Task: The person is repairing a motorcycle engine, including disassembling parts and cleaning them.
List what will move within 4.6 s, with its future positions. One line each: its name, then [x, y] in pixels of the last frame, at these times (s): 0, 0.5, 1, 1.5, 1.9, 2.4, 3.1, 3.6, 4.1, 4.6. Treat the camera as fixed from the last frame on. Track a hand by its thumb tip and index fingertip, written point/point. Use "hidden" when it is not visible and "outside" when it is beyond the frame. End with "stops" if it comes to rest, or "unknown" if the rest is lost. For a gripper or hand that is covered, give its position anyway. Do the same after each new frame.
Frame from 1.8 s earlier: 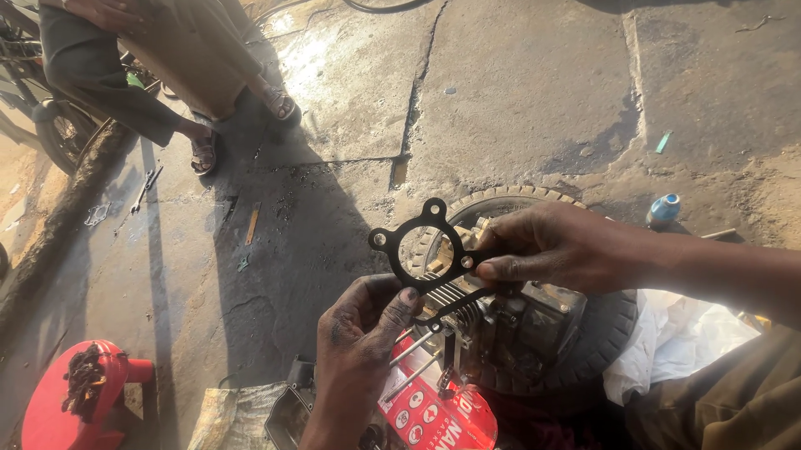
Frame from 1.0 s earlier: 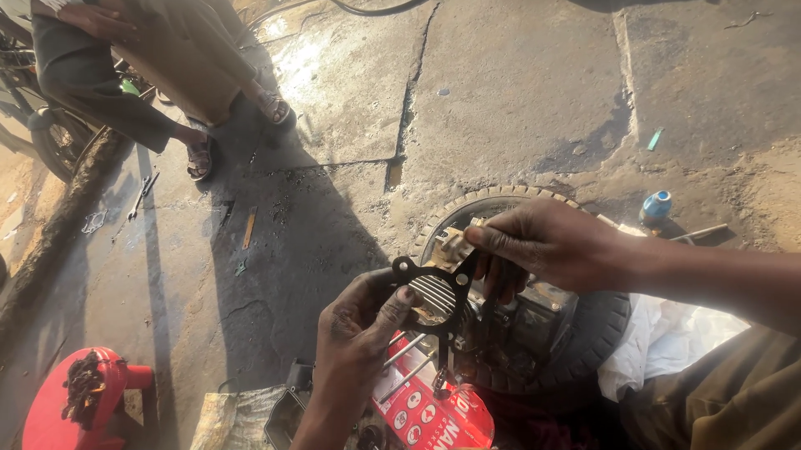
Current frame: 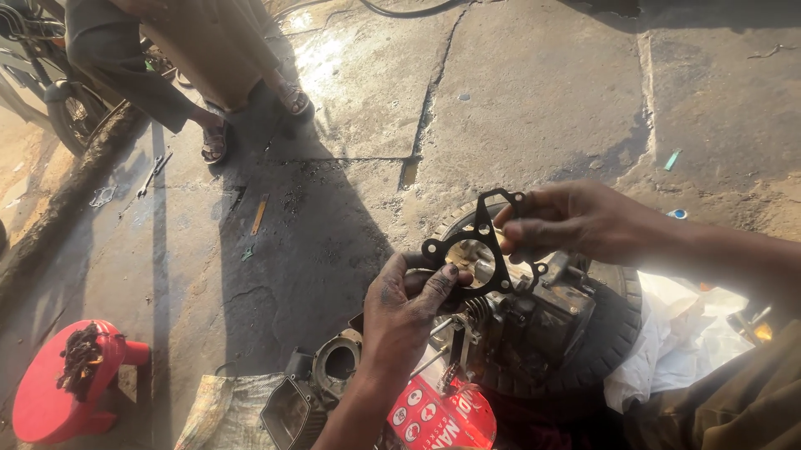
black cylinder head gasket: [488, 250] [479, 245] [477, 245] [486, 244] [486, 233] [488, 237] [497, 272] [490, 304] [494, 286] [368, 326]
left hand: [447, 266]/[446, 262] [440, 265]/[440, 260] [441, 265]/[442, 261] [472, 283]/[418, 214] [466, 234]/[383, 180] [468, 248]/[409, 171] [454, 271]/[460, 266] [450, 267]/[452, 267] [436, 278]/[441, 261] [309, 341]/[312, 321]
right hand: [526, 217]/[507, 230] [519, 243]/[509, 258] [499, 276]/[478, 246] [500, 257]/[497, 274] [503, 249]/[488, 238] [502, 245]/[480, 238] [498, 241]/[477, 219] [482, 267]/[468, 266] [475, 247]/[467, 248] [431, 316]/[417, 310]

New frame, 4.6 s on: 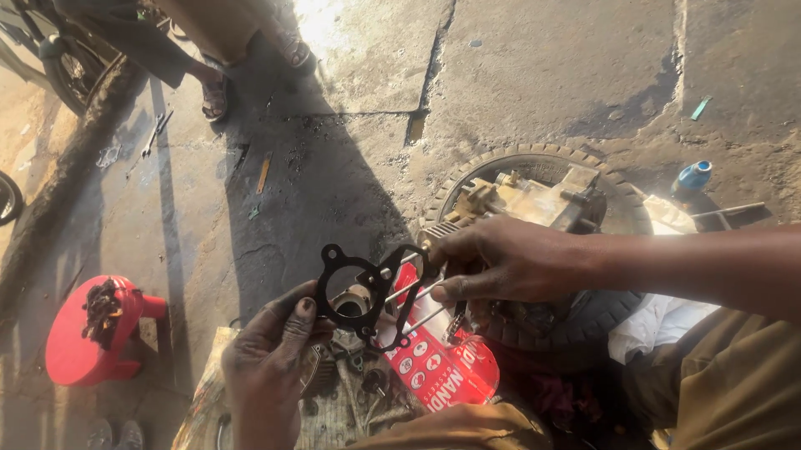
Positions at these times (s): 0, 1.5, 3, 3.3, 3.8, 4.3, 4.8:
black cylinder head gasket: [373, 295] [409, 309] [406, 305] [407, 307] [411, 311] [426, 302] [438, 287]
left hand: [314, 309]/[317, 289] [384, 308]/[374, 295] [384, 305]/[378, 288] [383, 305]/[376, 291] [383, 305]/[379, 288] [404, 300]/[399, 280] [423, 324]/[425, 308]
right hand: [437, 286]/[424, 279] [395, 291]/[369, 268] [394, 278]/[387, 263] [426, 329]/[381, 260] [428, 321]/[382, 261] [431, 322]/[385, 276] [477, 313]/[485, 302]

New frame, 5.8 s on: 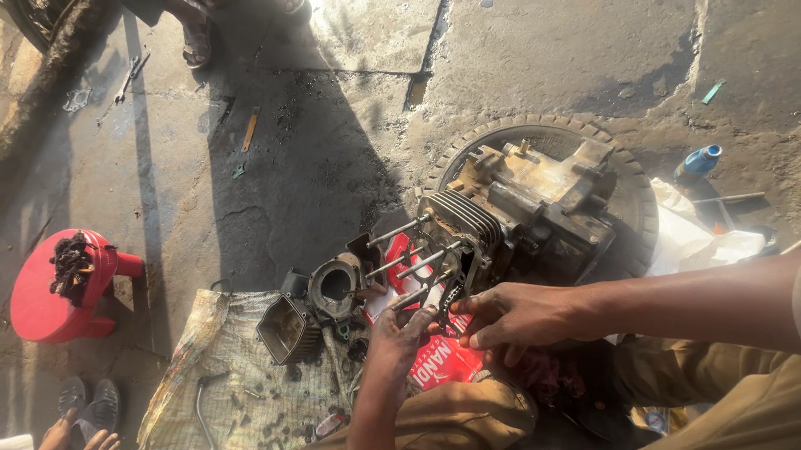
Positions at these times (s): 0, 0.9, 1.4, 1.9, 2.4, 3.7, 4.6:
metal timing chain: [448, 307] [437, 307] [437, 290] [439, 281] [435, 297] [437, 290] [440, 286]
left hand: [433, 310]/[430, 302] [424, 313]/[412, 284] [422, 323]/[401, 300] [435, 301]/[418, 286] [410, 316]/[381, 278] [433, 304]/[435, 289] [437, 298]/[430, 278]
right hand: [472, 344]/[456, 305] [463, 313]/[447, 305] [462, 308]/[443, 290] [442, 297]/[439, 307] [458, 268]/[497, 273] [473, 270]/[504, 269] [479, 268]/[463, 220]

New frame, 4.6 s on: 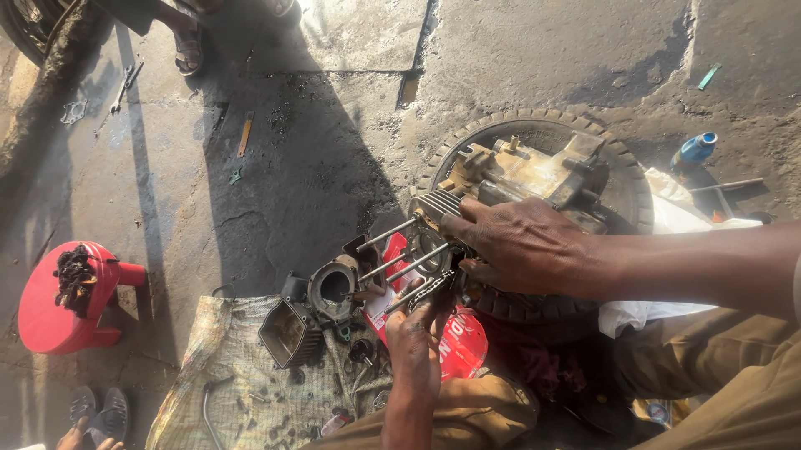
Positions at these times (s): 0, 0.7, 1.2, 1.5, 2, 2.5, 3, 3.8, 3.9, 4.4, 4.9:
left hand: [427, 301]/[420, 280] [430, 307]/[431, 286] [435, 292]/[434, 276] [434, 291]/[435, 277] [437, 293]/[435, 278] [438, 291]/[437, 276] [446, 293]/[439, 274] [449, 297]/[435, 275] [449, 296]/[436, 273] [449, 297]/[428, 266] [452, 296]/[431, 263]
right hand: [465, 271]/[448, 223] [469, 278]/[449, 236] [477, 278]/[455, 231] [469, 273]/[441, 233] [445, 266]/[436, 232] [433, 242]/[412, 218] [427, 241]/[412, 216] [433, 232]/[407, 216] [431, 227]/[409, 218] [434, 244]/[414, 224] [435, 247]/[431, 212]

